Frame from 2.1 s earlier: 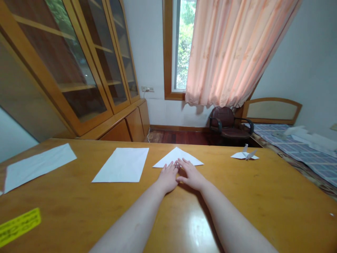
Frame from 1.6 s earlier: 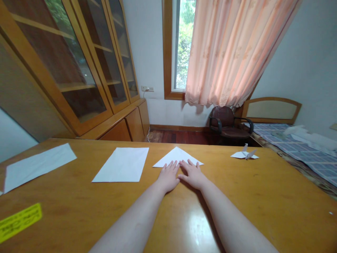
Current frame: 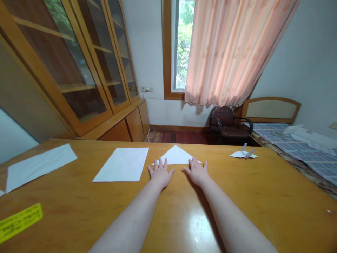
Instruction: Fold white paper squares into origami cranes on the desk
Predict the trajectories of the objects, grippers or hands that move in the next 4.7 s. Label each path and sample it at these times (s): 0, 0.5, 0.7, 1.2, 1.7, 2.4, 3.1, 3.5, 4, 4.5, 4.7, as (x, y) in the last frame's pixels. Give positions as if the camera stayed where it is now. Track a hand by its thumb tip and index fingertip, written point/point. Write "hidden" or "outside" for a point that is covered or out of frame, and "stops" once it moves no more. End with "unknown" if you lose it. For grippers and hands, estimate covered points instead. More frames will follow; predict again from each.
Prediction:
white paper square with diagonal creases: (176, 156) (176, 156) (177, 156) (177, 156) (178, 156) (178, 156) (174, 158) (180, 167) stops
left hand: (174, 168)/(166, 159) (169, 165)/(154, 161) (168, 165)/(153, 160) (169, 164)/(158, 156) (180, 174)/(177, 162) (179, 174)/(177, 162) (175, 167)/(167, 159) (178, 173)/(173, 161) stops
right hand: (184, 167)/(189, 159) (186, 164)/(190, 162) (187, 163)/(191, 162) (189, 162)/(192, 163) (189, 162)/(192, 163) (186, 164)/(186, 159) (186, 165)/(187, 171) (177, 175)/(174, 168) (186, 167)/(188, 158) (190, 164)/(196, 157) (191, 164)/(195, 157)

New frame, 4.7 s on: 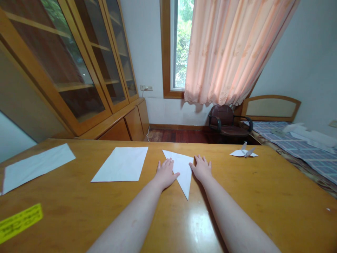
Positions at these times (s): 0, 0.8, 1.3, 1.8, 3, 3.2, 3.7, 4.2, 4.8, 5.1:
white paper square with diagonal creases: (181, 167) (181, 168) (178, 176) (177, 179) (178, 184) (178, 184) (178, 184) (179, 183) (179, 179) (179, 180)
left hand: (179, 174)/(174, 161) (180, 174)/(175, 161) (180, 173)/(180, 166) (182, 180)/(185, 167) (177, 168)/(178, 168) (177, 167)/(178, 169) (177, 168)/(178, 169) (177, 166)/(177, 164) (186, 181)/(185, 167) (187, 182)/(186, 169)
right hand: (190, 163)/(195, 156) (193, 162)/(193, 159) (191, 164)/(186, 163) (191, 164)/(186, 165) (183, 169)/(183, 168) (184, 169)/(183, 170) (183, 170)/(184, 171) (184, 168)/(185, 172) (186, 165)/(187, 168) (187, 165)/(186, 166)

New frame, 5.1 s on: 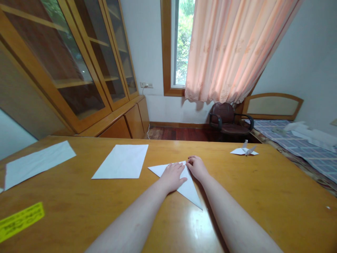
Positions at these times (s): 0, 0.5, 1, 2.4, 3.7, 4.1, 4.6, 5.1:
white paper square with diagonal creases: (179, 178) (180, 178) (180, 178) (182, 167) (183, 164) stops
left hand: (187, 180)/(186, 166) (186, 179)/(186, 166) (187, 180)/(186, 166) (179, 171)/(177, 160) (190, 180)/(188, 168) (188, 180)/(182, 165) (189, 175)/(180, 159) (185, 167)/(172, 153)
right hand: (187, 163)/(186, 164) (190, 162)/(186, 163) (187, 164)/(184, 162) (187, 163)/(192, 156) (191, 161)/(195, 155) (192, 161)/(195, 158) (191, 156)/(189, 154) (183, 164)/(179, 160)

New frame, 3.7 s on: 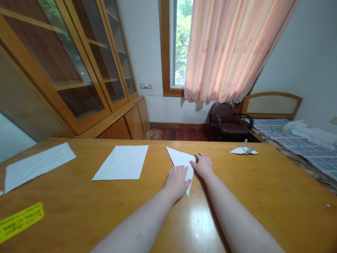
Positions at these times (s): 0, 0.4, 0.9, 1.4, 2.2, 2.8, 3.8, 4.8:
white paper square with diagonal creases: (183, 164) (184, 165) (186, 164) (185, 163) (187, 160) (185, 162) (184, 161) (181, 155)
left hand: (191, 180)/(189, 168) (189, 180)/(183, 165) (189, 175)/(180, 159) (186, 167)/(173, 154) (172, 166)/(170, 150) (178, 176)/(183, 163) (171, 170)/(178, 165) (169, 164)/(171, 159)
right hand: (191, 161)/(195, 155) (193, 161)/(195, 158) (191, 156)/(189, 154) (183, 165)/(179, 160) (187, 164)/(185, 159) (186, 164)/(183, 161) (196, 153)/(193, 157) (198, 154)/(192, 157)

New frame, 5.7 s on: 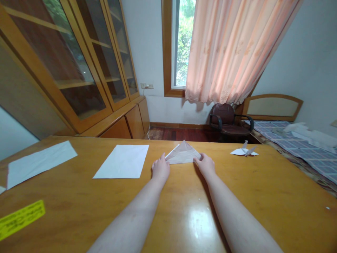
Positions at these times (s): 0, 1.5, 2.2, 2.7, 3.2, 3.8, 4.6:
left hand: (167, 162)/(164, 154) (184, 175)/(183, 164) (184, 175)/(184, 163) (184, 175)/(183, 163) (184, 175)/(181, 162) (183, 173)/(179, 161) (182, 173)/(172, 161)
right hand: (195, 158)/(198, 155) (189, 161)/(187, 155) (182, 166)/(184, 157) (187, 163)/(192, 156) (187, 163)/(191, 157) (179, 171)/(178, 160) (187, 164)/(193, 155)

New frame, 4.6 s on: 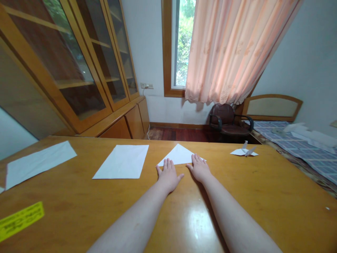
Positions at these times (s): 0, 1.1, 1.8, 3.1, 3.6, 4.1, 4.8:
white paper square with diagonal creases: (180, 155) (180, 157) (177, 152) (178, 153) (178, 154) (182, 160) (185, 164)
left hand: (182, 173)/(172, 161) (170, 165)/(168, 156) (169, 160)/(173, 157) (176, 165)/(175, 164) (174, 165)/(174, 163) (173, 164)/(171, 162) (170, 163)/(165, 160)
right hand: (187, 164)/(193, 155) (192, 162)/(194, 157) (192, 157)/(199, 147) (184, 166)/(184, 162) (185, 164)/(184, 163) (184, 170)/(182, 164) (183, 173)/(182, 167)

